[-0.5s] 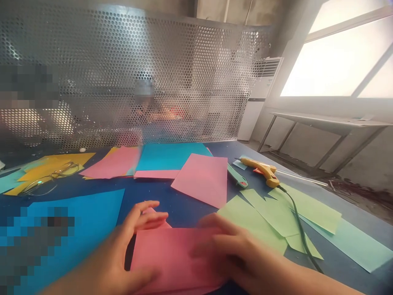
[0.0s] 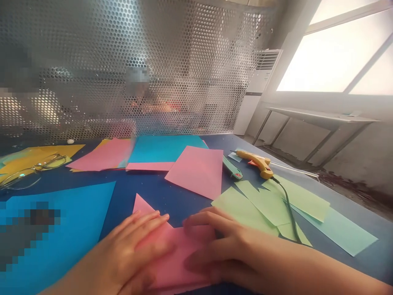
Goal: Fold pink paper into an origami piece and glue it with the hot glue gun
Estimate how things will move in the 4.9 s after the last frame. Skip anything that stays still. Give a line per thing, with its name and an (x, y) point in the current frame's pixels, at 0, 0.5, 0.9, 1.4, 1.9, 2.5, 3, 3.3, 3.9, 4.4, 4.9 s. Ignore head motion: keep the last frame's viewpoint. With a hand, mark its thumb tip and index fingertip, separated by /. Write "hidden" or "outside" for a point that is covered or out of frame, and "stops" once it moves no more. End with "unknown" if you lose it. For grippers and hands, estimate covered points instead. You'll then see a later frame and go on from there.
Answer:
folded pink paper: (177, 250) (171, 259) (169, 259) (163, 261) (160, 263) (159, 259) (158, 263) (157, 258) (151, 254) stops
left hand: (155, 270)/(175, 244) (163, 278)/(184, 236) (159, 262)/(177, 232) (151, 278)/(176, 232) (160, 287)/(175, 227) outside/(176, 228) outside/(169, 223) outside/(164, 218) (151, 290)/(160, 210) outside/(166, 225) outside/(167, 225)
right hand: (204, 271)/(185, 272) (207, 263)/(171, 290) (210, 268)/(170, 288) (208, 270)/(168, 287) (207, 280)/(167, 286) (205, 286)/(167, 292) (207, 285)/(168, 291) (198, 283)/(167, 290) outside/(140, 292) outside/(141, 294) outside/(144, 273)

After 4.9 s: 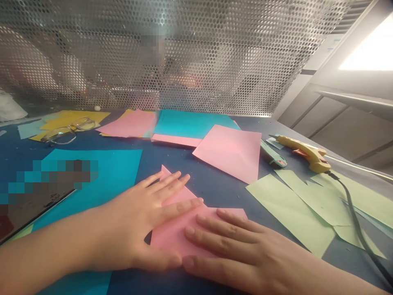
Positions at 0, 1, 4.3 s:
folded pink paper: (184, 225) (207, 233) (199, 229)
left hand: (190, 268)/(202, 200) (161, 248)/(225, 268) (149, 245)/(167, 205)
right hand: outside/(181, 240) (260, 256)/(248, 278) (242, 226)/(232, 233)

